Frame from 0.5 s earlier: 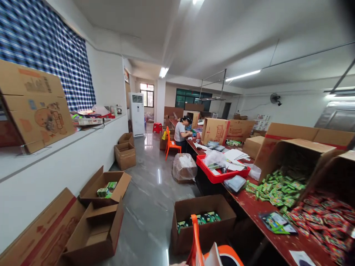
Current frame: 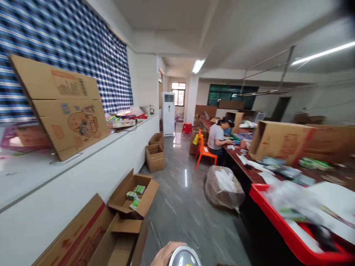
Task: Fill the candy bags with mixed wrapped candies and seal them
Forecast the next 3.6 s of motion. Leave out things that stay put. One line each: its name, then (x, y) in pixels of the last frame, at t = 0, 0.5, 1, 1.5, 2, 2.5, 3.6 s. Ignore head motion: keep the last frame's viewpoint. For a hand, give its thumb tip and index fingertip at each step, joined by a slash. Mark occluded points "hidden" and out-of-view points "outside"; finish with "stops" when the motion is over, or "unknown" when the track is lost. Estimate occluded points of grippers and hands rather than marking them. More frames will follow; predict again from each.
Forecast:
glass teapot with steel infuser: hidden (172, 155) (183, 134) (180, 123) (180, 116) (172, 113) (155, 113)
steel lid with yellow knob: hidden (172, 154) (183, 132) (180, 122) (182, 114) hidden (156, 115)

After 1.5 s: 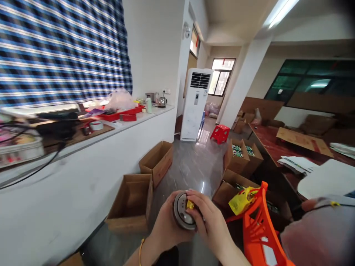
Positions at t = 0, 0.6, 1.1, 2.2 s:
glass teapot with steel infuser: (184, 214) (203, 127) (188, 111) (159, 104)
steel lid with yellow knob: (187, 209) (211, 121) hidden (162, 106)
left hand: (197, 210)/(194, 183) (205, 131)/(204, 124) (190, 113)/(186, 108) (161, 104)/(155, 102)
right hand: (193, 208)/(187, 198) (210, 121)/(209, 122) unknown

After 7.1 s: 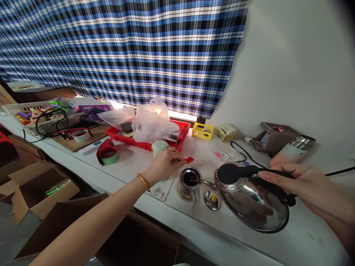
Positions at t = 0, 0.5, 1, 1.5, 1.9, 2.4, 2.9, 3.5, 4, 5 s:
steel kettle with black handle: (252, 197) (252, 196) (251, 194) (253, 194) (253, 193) (255, 192) (255, 189) (256, 189) (255, 187) (257, 191)
tea bag string with red tag: (189, 160) (188, 161) (188, 164) (188, 163) (188, 164) (188, 163) (188, 163) (188, 164) (186, 165) (181, 164)
left hand: (187, 162)/(188, 163) (184, 163)/(187, 163) (185, 166)/(188, 166) (184, 165)/(187, 166) (185, 165)/(187, 166) (185, 166)/(187, 166) (184, 165)/(187, 167) (185, 166)/(186, 168) (183, 167)/(183, 169) (176, 166)/(179, 167)

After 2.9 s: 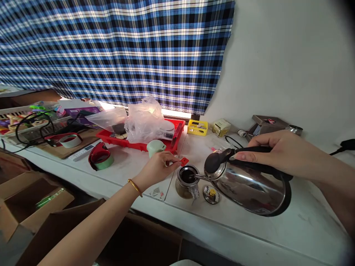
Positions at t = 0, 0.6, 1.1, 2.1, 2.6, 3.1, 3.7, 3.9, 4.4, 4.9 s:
steel kettle with black handle: (251, 182) (251, 182) (251, 180) (252, 183) (253, 184) (264, 181) (265, 185) stops
tea bag string with red tag: (184, 161) (184, 163) (182, 163) (177, 163) (191, 163) (199, 178) (208, 199) (203, 196) (195, 197) (200, 188)
left hand: (180, 164)/(183, 165) (181, 164)/(182, 166) (179, 166)/(179, 168) (172, 166)/(175, 167) (188, 166)/(189, 166) (211, 187)/(207, 188) (202, 203)/(207, 200) (201, 200)/(205, 198) (193, 199)/(194, 201) (190, 202)/(188, 206)
right hand: (237, 159)/(247, 161) (233, 156)/(245, 158) (229, 154)/(244, 157) unknown

